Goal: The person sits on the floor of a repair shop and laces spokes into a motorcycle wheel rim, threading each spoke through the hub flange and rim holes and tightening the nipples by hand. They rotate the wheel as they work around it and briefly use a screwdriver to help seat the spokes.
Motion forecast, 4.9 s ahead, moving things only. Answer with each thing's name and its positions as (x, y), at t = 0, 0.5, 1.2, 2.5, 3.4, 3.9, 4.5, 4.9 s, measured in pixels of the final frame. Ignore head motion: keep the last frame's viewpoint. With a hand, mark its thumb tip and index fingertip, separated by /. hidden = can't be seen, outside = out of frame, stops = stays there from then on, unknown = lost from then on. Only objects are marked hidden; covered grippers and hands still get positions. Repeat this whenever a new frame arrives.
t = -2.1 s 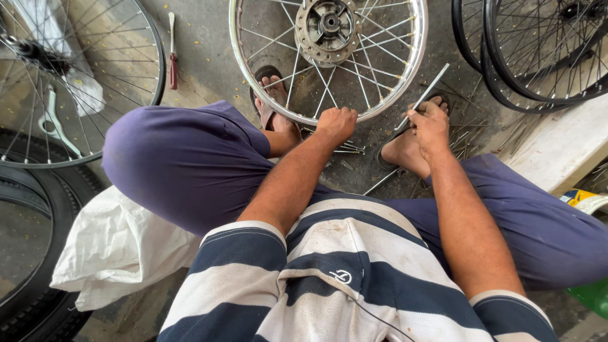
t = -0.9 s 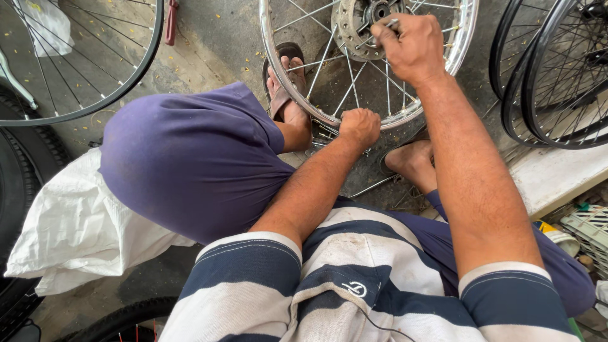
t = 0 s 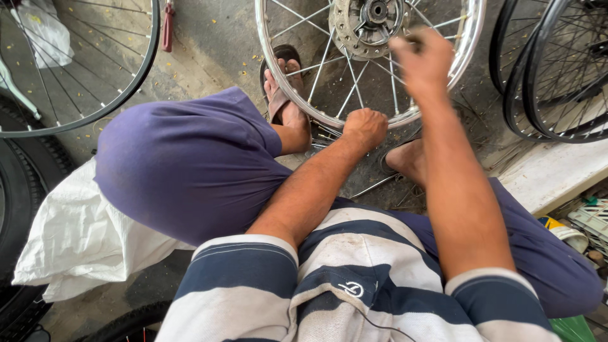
chrome spoked motorcycle wheel: (371, 21) outside (368, 3) (325, 11) (322, 14) (320, 11) (322, 15) (325, 10)
left hand: (379, 125)/(376, 127) (399, 116)/(403, 110) (391, 122)/(394, 112) (339, 81)/(327, 66) (362, 96)/(351, 91) (360, 94)/(349, 92) (360, 92)/(351, 91) (362, 90)/(353, 86)
right hand: (394, 43)/(405, 40) (356, 104)/(367, 97) (374, 112)/(370, 109) (388, 105)/(389, 91) (358, 110)/(359, 111) stops

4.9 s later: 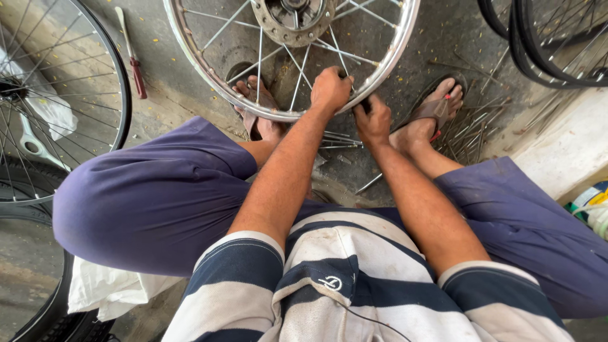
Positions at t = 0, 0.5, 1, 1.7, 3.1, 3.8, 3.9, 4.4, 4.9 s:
chrome spoked motorcycle wheel: (294, 6) outside outside (295, 0) (295, 4) (293, 6) (294, 7) (294, 5) (294, 10)
right hand: (355, 101)/(360, 98) (361, 96)/(367, 91) (356, 96)/(361, 92) (354, 100)/(360, 95) (354, 99)/(357, 97) (354, 100)/(360, 96) (354, 99)/(361, 94) (368, 94)/(375, 93) (380, 77)/(380, 65)

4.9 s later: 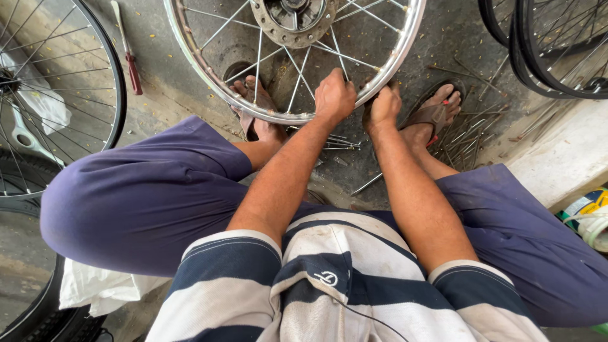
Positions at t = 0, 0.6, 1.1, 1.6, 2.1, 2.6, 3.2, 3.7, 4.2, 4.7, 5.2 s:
chrome spoked motorcycle wheel: (295, 8) (307, 7) (311, 10) (304, 12) (307, 13) (307, 12) (308, 30) (311, 12) (308, 21) (306, 22) (303, 22)
left hand: (350, 80)/(342, 81) (364, 95)/(351, 92) (359, 111)/(354, 103) (348, 71)/(328, 55) (354, 68)/(345, 54) (359, 77)/(355, 67) (362, 82)/(353, 69) (376, 110)/(373, 96) (366, 93)/(356, 87) (363, 88)/(355, 84) (361, 91)/(358, 85)
right hand: (379, 79)/(379, 66) (405, 72)/(410, 71) (307, 7)/outside (377, 47)/(379, 48) (353, 46)/(357, 46) (360, 49)/(365, 43) (365, 117)/(368, 112) (312, 35)/(314, 27) (389, 93)/(393, 84) (363, 109)/(365, 105) (360, 112)/(361, 109)

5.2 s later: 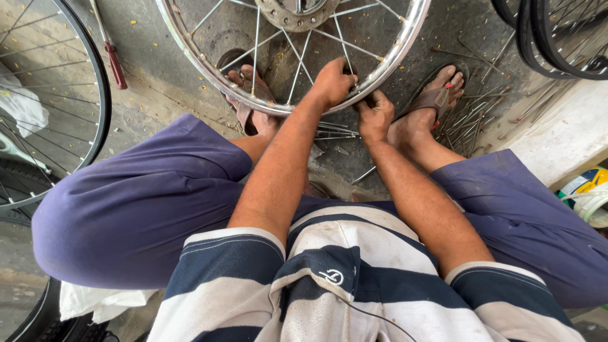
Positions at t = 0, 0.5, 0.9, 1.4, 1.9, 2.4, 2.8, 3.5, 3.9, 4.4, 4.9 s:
chrome spoked motorcycle wheel: (295, 2) (294, 3) (289, 3) outside outside outside outside outside outside outside outside
left hand: (359, 76)/(355, 69) (359, 78)/(348, 69) (357, 78)/(342, 67) (359, 80)/(346, 70) (357, 81)/(342, 70) (348, 78)/(340, 63) (349, 80)/(342, 64) (345, 36)/(348, 31) (364, 38)/(367, 41) (370, 42)/(370, 43) (372, 44)/(369, 46)
right hand: (357, 97)/(358, 94) (354, 93)/(361, 90) (385, 94)/(394, 86) (399, 76)/(406, 64) (343, 26)/(354, 24) (340, 49)/(350, 43) (341, 50)/(350, 46) (353, 43)/(357, 42) (412, 48)/(415, 38) (389, 51)/(389, 45) (389, 51)/(389, 45)

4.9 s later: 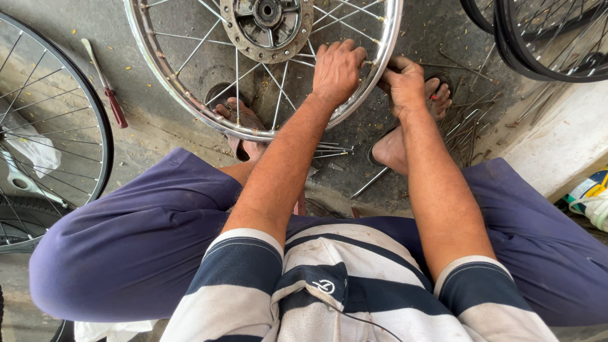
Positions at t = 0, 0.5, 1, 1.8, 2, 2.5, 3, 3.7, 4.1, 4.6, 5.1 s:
chrome spoked motorcycle wheel: (266, 17) (265, 17) (272, 16) (270, 33) (269, 28) (283, 19) (295, 20) (278, 23) (279, 21) (281, 18) (277, 8)
left hand: (359, 61)/(357, 63) (369, 58)/(362, 59) (373, 57)/(366, 55) (371, 58)/(365, 54) (369, 62)/(363, 59) (373, 64)/(376, 51) (383, 63)/(385, 59) (377, 67)/(372, 63) unknown
right hand: (378, 66)/(377, 60) (380, 71)/(386, 57) (378, 68)/(388, 55) (381, 88)/(387, 63) (386, 89)/(392, 71) (207, 100)/(173, 47) (218, 102)/(179, 57) (423, 55)/(444, 37) (351, 140)/(351, 131) (316, 146)/(312, 138) (367, 150)/(362, 143)

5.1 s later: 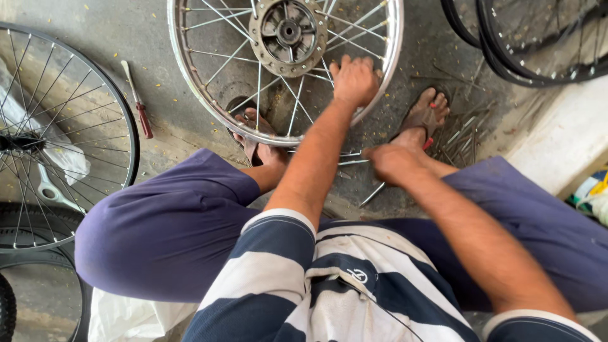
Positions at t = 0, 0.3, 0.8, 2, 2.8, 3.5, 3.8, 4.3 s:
chrome spoked motorcycle wheel: (288, 36) (283, 27) (286, 34) (280, 15) (304, 58) (305, 53) (311, 53) (304, 38)
silver metal spoke: (357, 155) (400, 126) (370, 110) (405, 101) hidden hidden hidden hidden
left hand: (379, 71)/(371, 67) (377, 60)/(368, 52) (364, 67)/(370, 58) (323, 107)/(320, 105) (356, 159)/(344, 155) (357, 114)/(338, 107) (322, 33)/(322, 32) unknown
right hand: (374, 163)/(368, 156) (411, 145)/(406, 133) (371, 125)/(362, 113) (414, 88)/(410, 80) (351, 70)/(345, 55) (346, 69)/(343, 44) (346, 66)/(347, 45) (439, 58)/(399, 68)

